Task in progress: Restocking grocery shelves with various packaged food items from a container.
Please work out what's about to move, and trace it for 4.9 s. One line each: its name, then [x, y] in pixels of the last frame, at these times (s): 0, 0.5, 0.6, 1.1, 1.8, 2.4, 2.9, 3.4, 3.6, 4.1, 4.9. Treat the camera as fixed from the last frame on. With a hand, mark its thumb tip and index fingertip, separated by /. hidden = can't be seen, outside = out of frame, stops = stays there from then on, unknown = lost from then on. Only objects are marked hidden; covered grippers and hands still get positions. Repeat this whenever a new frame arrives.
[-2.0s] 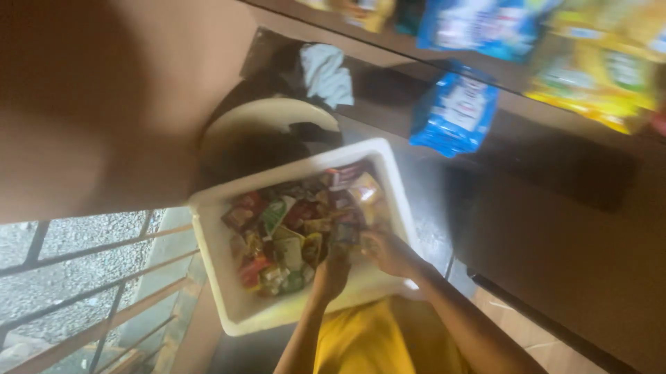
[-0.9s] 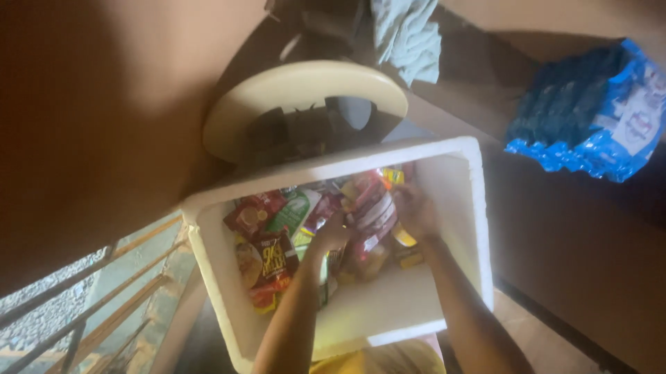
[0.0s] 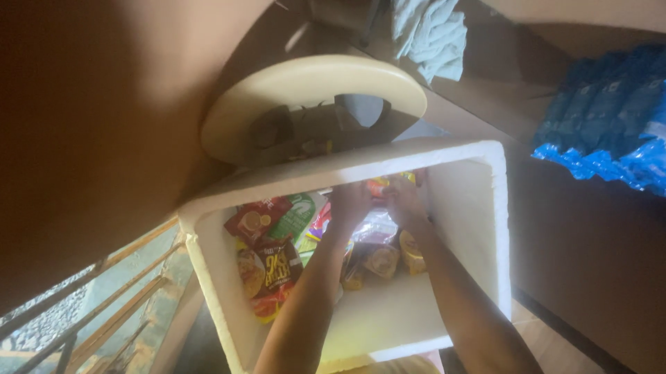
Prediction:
yellow Knorr sachet strip: [401, 181] [399, 176] [395, 181] [395, 226] outside hidden hidden hidden hidden hidden hidden
left hand: [367, 185]/[363, 187] [369, 187]/[366, 180] [367, 189]/[368, 178] [377, 234]/[383, 214] [433, 358]/[445, 339] unknown
right hand: [389, 189]/[384, 183] [403, 177]/[418, 166] [409, 174]/[415, 171] [393, 251]/[396, 246] [471, 373]/[470, 332] unknown

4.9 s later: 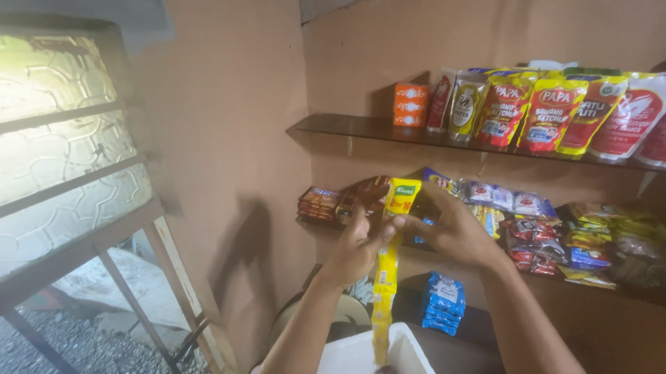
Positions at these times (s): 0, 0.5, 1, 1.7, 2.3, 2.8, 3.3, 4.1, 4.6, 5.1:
yellow Knorr sachet strip: [389, 255] [380, 257] [377, 240] [372, 254] [371, 227] [373, 235] [375, 226] [362, 240] [415, 268] [527, 282]
left hand: [394, 225]/[382, 188] [365, 233]/[381, 239] [387, 237]/[386, 220] [361, 238]/[380, 234] [370, 240]/[378, 223] [352, 233]/[368, 225] [366, 251]/[370, 216] [355, 248]/[371, 228] [392, 274]/[409, 257] [508, 283]/[513, 275]
right hand: [397, 221]/[398, 194] [412, 226]/[392, 202] [406, 222]/[390, 199] [389, 230]/[379, 211] [375, 242]/[371, 211] [386, 236]/[376, 204] [385, 237]/[382, 192] [368, 273]/[368, 215] [426, 294]/[428, 248] [539, 298]/[544, 270]

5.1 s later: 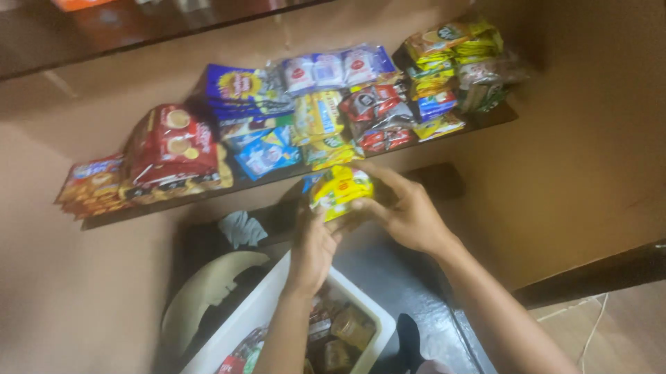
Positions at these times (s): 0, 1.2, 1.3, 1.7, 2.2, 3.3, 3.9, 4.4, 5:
yellow Knorr sachet strip: [341, 191] [396, 41] [395, 35] [420, 16] [440, 29] hidden hidden hidden hidden
red Xtra Big noodle pack: [321, 324] [321, 324] [321, 324] [321, 324] [321, 324] [321, 324] [321, 324] [309, 351] [268, 334]
left hand: [321, 207]/[329, 184] [400, 51]/[376, 27] [399, 45]/[375, 21] [417, 25]/[400, 6] [441, 32]/[433, 9] [350, 283]/[344, 279] [331, 371]/[329, 369] [300, 367]/[281, 362] [263, 334]/[258, 329]
right hand: [356, 207]/[354, 166] [417, 48]/[423, 17] [416, 41]/[423, 13] [439, 4]/outside [463, 20]/[469, 10] [336, 270]/[329, 267] [337, 339]/[334, 337] [326, 334]/[317, 321] [275, 350]/[269, 326]

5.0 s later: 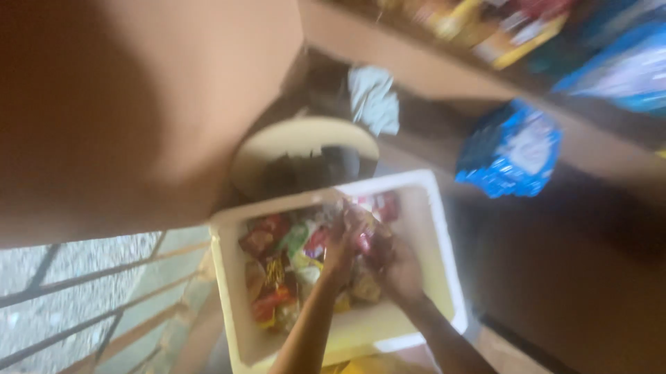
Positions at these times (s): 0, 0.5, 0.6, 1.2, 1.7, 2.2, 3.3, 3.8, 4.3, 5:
red Xtra Big noodle pack: [362, 231] outside hidden hidden hidden hidden hidden [391, 303] outside outside
right hand: [364, 258]/[371, 227] outside outside unknown

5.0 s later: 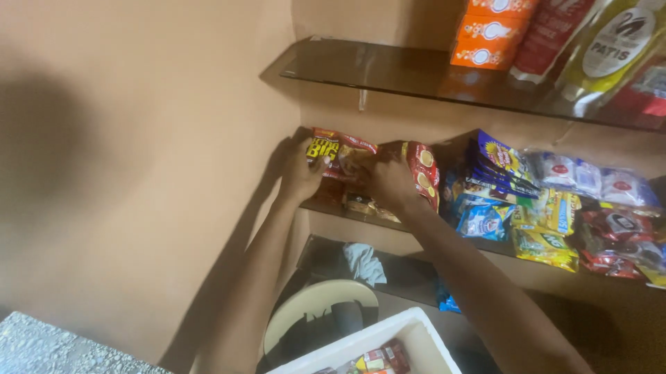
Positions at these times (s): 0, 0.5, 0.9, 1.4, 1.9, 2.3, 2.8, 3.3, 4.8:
red Xtra Big noodle pack: [339, 156] [332, 171] hidden hidden hidden hidden [312, 150] stops
red Xtra Big noodle pack: hidden hidden hidden outside outside outside [401, 363] outside hidden
left hand: [327, 156]/[317, 139] [314, 196]/[315, 171] [326, 368]/[325, 359] outside outside outside outside/[369, 348] unknown
right hand: [356, 172]/[357, 161] [349, 200]/[337, 182] [349, 365]/[345, 356] outside outside outside outside outside/[632, 369] unknown

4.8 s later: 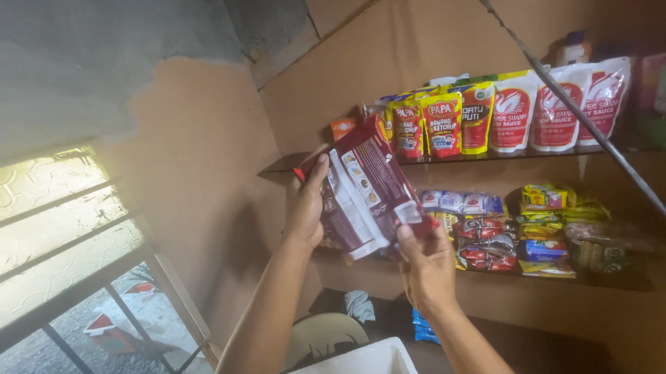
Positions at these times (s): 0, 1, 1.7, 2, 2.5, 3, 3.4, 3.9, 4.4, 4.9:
red Xtra Big noodle pack: [364, 192] [355, 210] [312, 282] [298, 245] [305, 213] [295, 232] hidden hidden hidden hidden
left hand: [320, 158]/[328, 152] [312, 215]/[314, 202] [295, 284]/[304, 280] [285, 263]/[274, 247] [299, 217]/[297, 211] [292, 251]/[291, 240] outside outside outside outside
right hand: [404, 230]/[408, 217] [386, 217]/[390, 206] [317, 260]/[319, 257] [317, 236]/[321, 233] [313, 213]/[315, 202] [302, 256]/[294, 247] outside outside outside outside

